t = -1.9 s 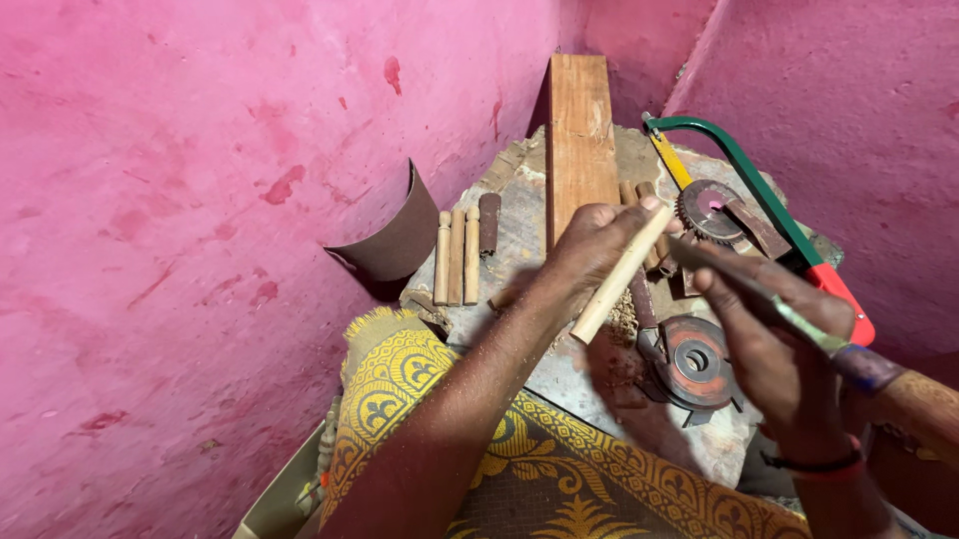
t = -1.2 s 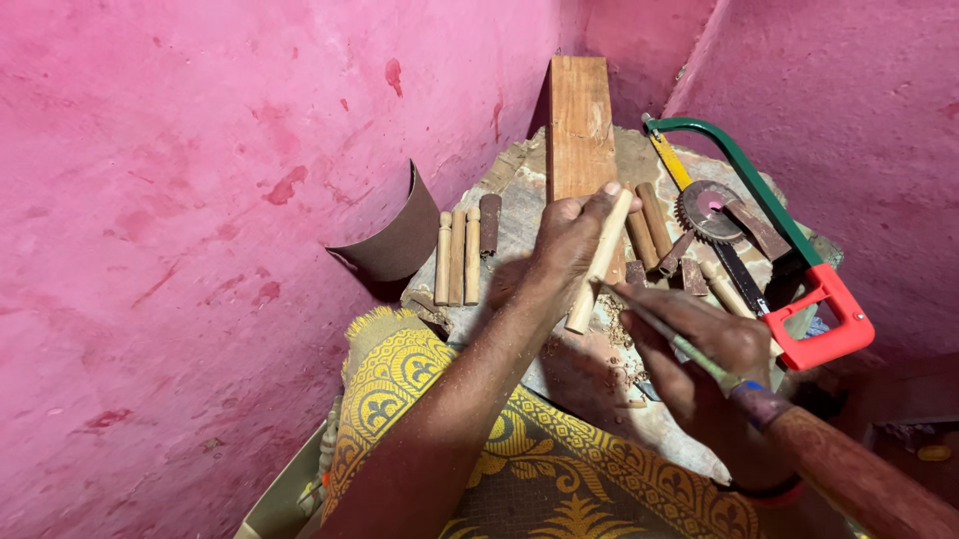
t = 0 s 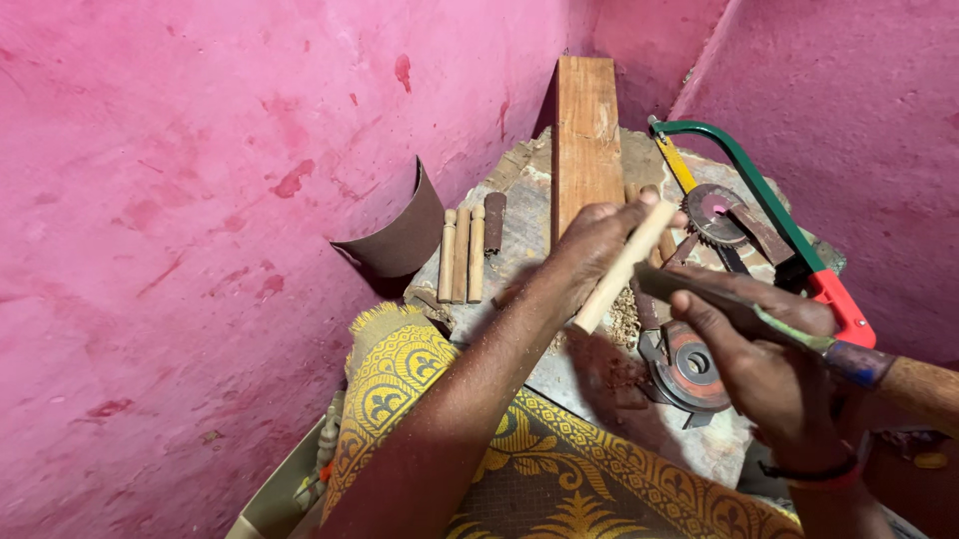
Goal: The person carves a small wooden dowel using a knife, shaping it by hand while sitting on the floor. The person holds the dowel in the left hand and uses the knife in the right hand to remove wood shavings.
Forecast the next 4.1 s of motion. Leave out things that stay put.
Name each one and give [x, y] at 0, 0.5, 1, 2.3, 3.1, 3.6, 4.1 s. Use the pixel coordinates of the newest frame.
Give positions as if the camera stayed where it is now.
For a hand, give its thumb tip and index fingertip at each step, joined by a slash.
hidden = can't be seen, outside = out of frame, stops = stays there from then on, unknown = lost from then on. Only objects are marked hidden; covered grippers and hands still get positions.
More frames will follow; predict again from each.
flat chisel with wooden handle: [818, 344] [844, 336] [807, 358] [804, 355] [779, 379] [833, 347] [749, 402]
left hand: [648, 197]/[671, 226] [673, 217]/[688, 245] [672, 205]/[688, 233] [648, 204]/[660, 228] [644, 193]/[668, 216] [676, 212]/[689, 242] [640, 198]/[663, 222]
right hand: [677, 297]/[672, 267] [700, 291]/[701, 264] [690, 283]/[689, 260] [665, 317]/[651, 286] [645, 330]/[636, 299] [717, 273]/[722, 244] [632, 340]/[625, 307]

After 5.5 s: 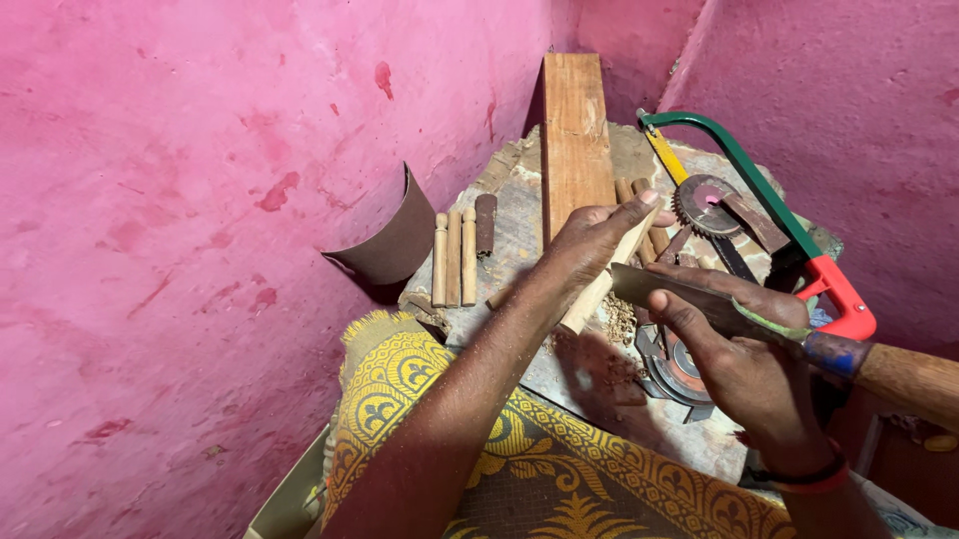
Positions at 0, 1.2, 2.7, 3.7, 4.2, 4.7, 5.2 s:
pale wooden dowel: [611, 268] [587, 262] [618, 281] [615, 276] [575, 250] [614, 280] [589, 252]
flat chisel with wooden handle: [800, 340] [720, 398] [861, 312] [821, 331] [721, 389] [816, 332] [757, 372]
left hand: [650, 195]/[666, 223] [608, 187]/[628, 214] [652, 210]/[662, 244] [653, 200]/[664, 237] [586, 169]/[612, 190] [646, 206]/[670, 230] [606, 180]/[631, 197]
right hand: [657, 296]/[651, 270] [609, 336]/[602, 311] [730, 260]/[722, 240] [705, 263]/[706, 232] [614, 339]/[603, 303] [704, 263]/[703, 232] [622, 330]/[608, 306]

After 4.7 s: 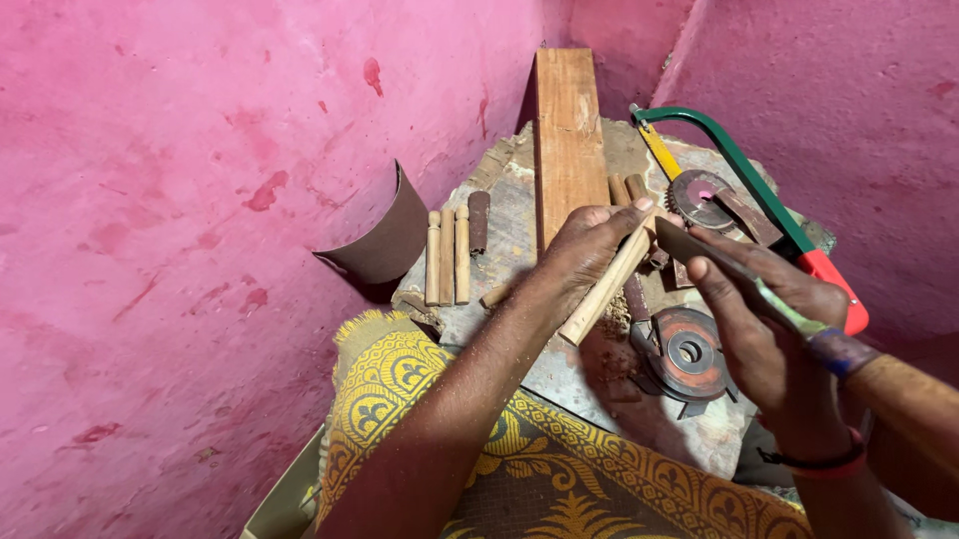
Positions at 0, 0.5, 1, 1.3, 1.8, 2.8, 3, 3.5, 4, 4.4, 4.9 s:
pale wooden dowel: [611, 280] [586, 253] [611, 268] [584, 250] [605, 276] [608, 279] [601, 280] [615, 279] [617, 267] [628, 278] [620, 274]
flat chisel with wooden handle: [811, 331] [752, 370] [784, 351] [757, 372] [887, 285] [944, 285] [941, 282] [943, 272] [808, 310] [861, 293] [811, 302]
left hand: [643, 206]/[667, 230] [603, 180]/[628, 197] [631, 191]/[660, 211] [592, 176]/[628, 194] [630, 213]/[626, 219] [634, 214]/[633, 238] [630, 207]/[646, 248] [654, 224]/[686, 250] [646, 200]/[678, 219] [659, 215]/[690, 237] [649, 209]/[677, 229]
right hand: [699, 262]/[698, 232] [618, 329]/[604, 305] [669, 280]/[666, 250] [619, 328]/[608, 301] [763, 266]/[757, 227] [828, 228]/[805, 243] [818, 226]/[805, 201] [784, 247]/[814, 209] [664, 317]/[660, 292] [710, 284]/[708, 261] [672, 312]/[668, 291]

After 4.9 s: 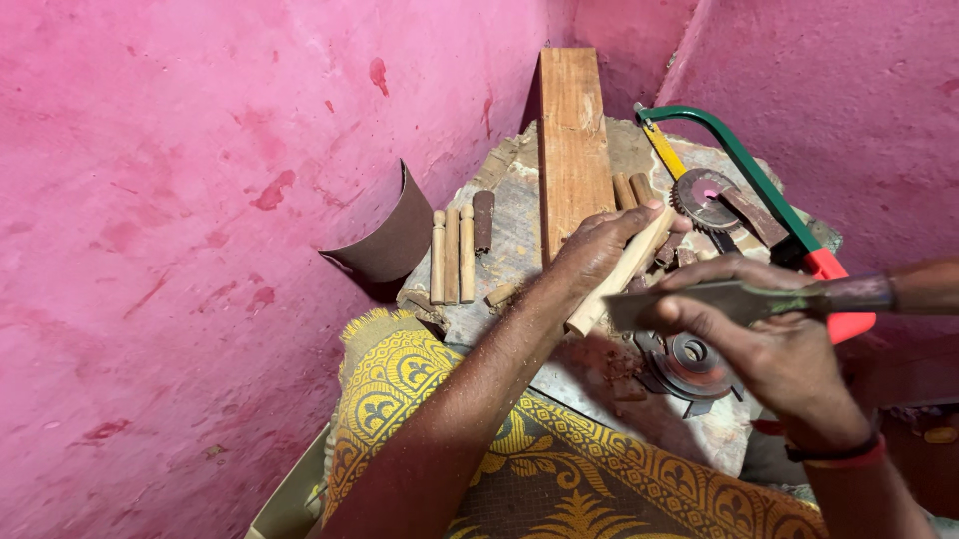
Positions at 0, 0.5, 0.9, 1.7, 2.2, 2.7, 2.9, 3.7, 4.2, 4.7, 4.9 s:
pale wooden dowel: [622, 271] [630, 277] [630, 282] [627, 276] [628, 278] [627, 276] [628, 277] [640, 288] [637, 277] [643, 286] [636, 279]
flat chisel with wooden handle: [814, 298] [833, 303] [914, 278] [861, 289] [844, 289] [820, 300] [854, 284] [861, 284] [812, 302] [896, 284] [819, 296]
left hand: [651, 206]/[679, 226] [668, 215]/[695, 231] [674, 217]/[678, 256] [660, 214]/[682, 234] [659, 219]/[682, 238] [660, 215]/[674, 229] [661, 218]/[679, 236] [672, 236]/[675, 250] [662, 218]/[688, 216] [675, 229]/[680, 242] [672, 214]/[684, 229]
right hand: [674, 309]/[670, 288] [686, 315]/[686, 291] [755, 251]/[762, 242] [709, 297]/[709, 274] [699, 293]/[702, 272] [679, 322]/[677, 304] [706, 287]/[711, 268] [716, 289]/[721, 270] [676, 320]/[675, 296] [735, 276]/[743, 260] [677, 317]/[679, 296]

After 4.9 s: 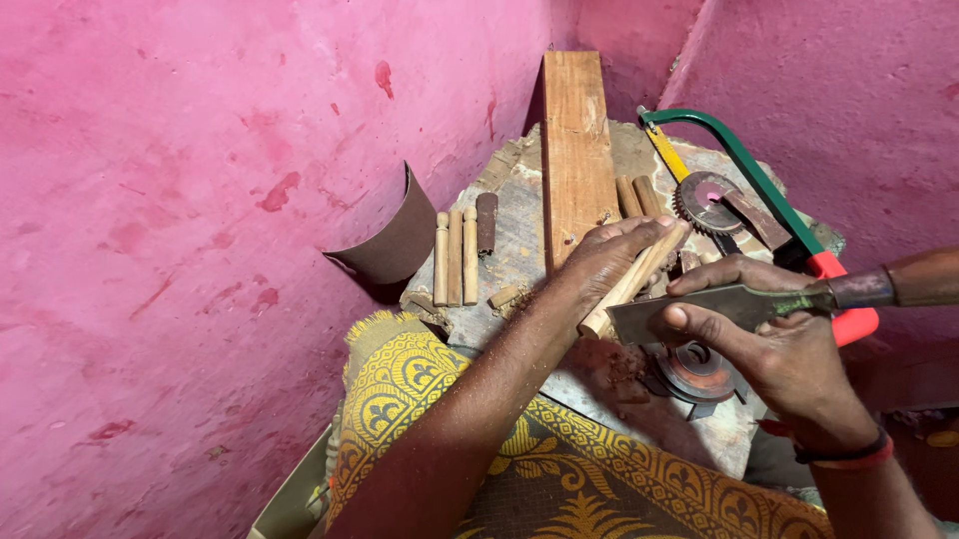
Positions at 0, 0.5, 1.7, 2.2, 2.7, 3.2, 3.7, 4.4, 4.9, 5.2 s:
pale wooden dowel: [637, 279] [635, 285] [632, 294] [632, 291] [628, 290] [631, 290] [624, 294] [621, 293] [622, 286] [623, 285]
flat chisel with wooden handle: [820, 295] [887, 275] [894, 262] [851, 269] [825, 278] [888, 272] [875, 266] [862, 261] [824, 269] [863, 262]
left hand: [672, 214]/[684, 228] [661, 234]/[681, 233] [669, 235]/[683, 242] [665, 236]/[686, 240] [673, 227]/[688, 235] [665, 231]/[688, 237] [665, 237]/[680, 240] [667, 235]/[673, 256] [657, 228]/[673, 240] [657, 228]/[663, 253]
right hand: [678, 316]/[681, 296] [736, 270]/[740, 251] [745, 251]/[757, 234] [706, 277]/[712, 256] [692, 296]/[695, 270] [739, 268]/[746, 248] [730, 263]/[740, 248] [722, 255]/[730, 242] [686, 280]/[690, 262] [722, 247]/[734, 239]

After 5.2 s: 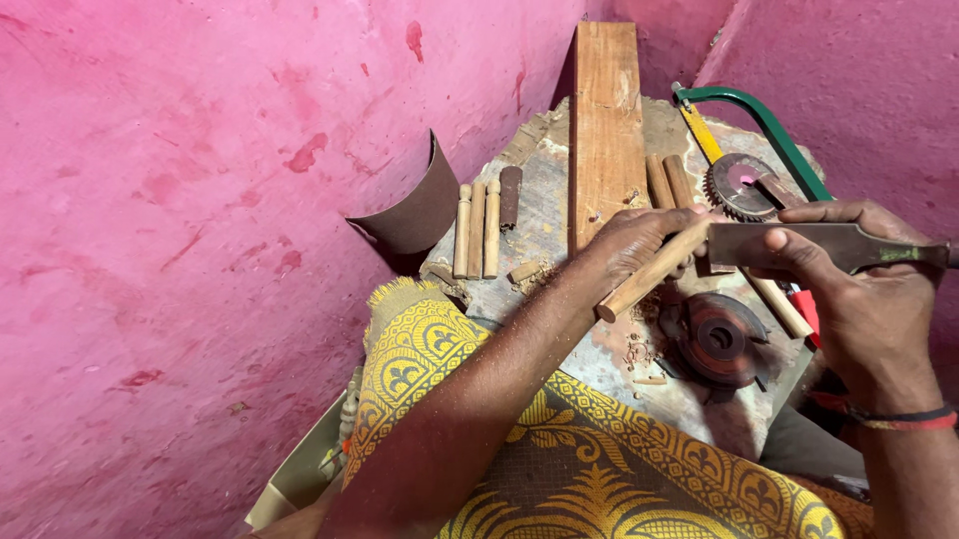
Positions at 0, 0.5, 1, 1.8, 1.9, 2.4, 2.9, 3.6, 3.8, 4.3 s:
pale wooden dowel: [655, 269] [659, 272] [654, 264] [659, 264] [660, 270] [662, 265] [635, 256] [645, 274] [629, 260] [609, 243]
flat chisel with wooden handle: [933, 256] [920, 253] [880, 261] [872, 268] [899, 263] [877, 269] outside [879, 240] [839, 227] [806, 217]
left hand: [696, 211]/[699, 238] [701, 219]/[707, 237] [691, 204]/[705, 222] [694, 214]/[715, 218] [700, 214]/[713, 224] [699, 214]/[722, 216] [638, 180]/[660, 199] [707, 212]/[690, 217] [679, 203]/[664, 212] [656, 178]/[645, 187]
right hand: [773, 234]/[787, 226] [761, 252]/[770, 238] [732, 273]/[735, 252] [724, 278]/[729, 257] [742, 261]/[754, 246] [721, 280]/[729, 257] [875, 211]/[852, 210] [825, 202]/[752, 220] [809, 215]/[740, 246] [803, 249]/[834, 210]

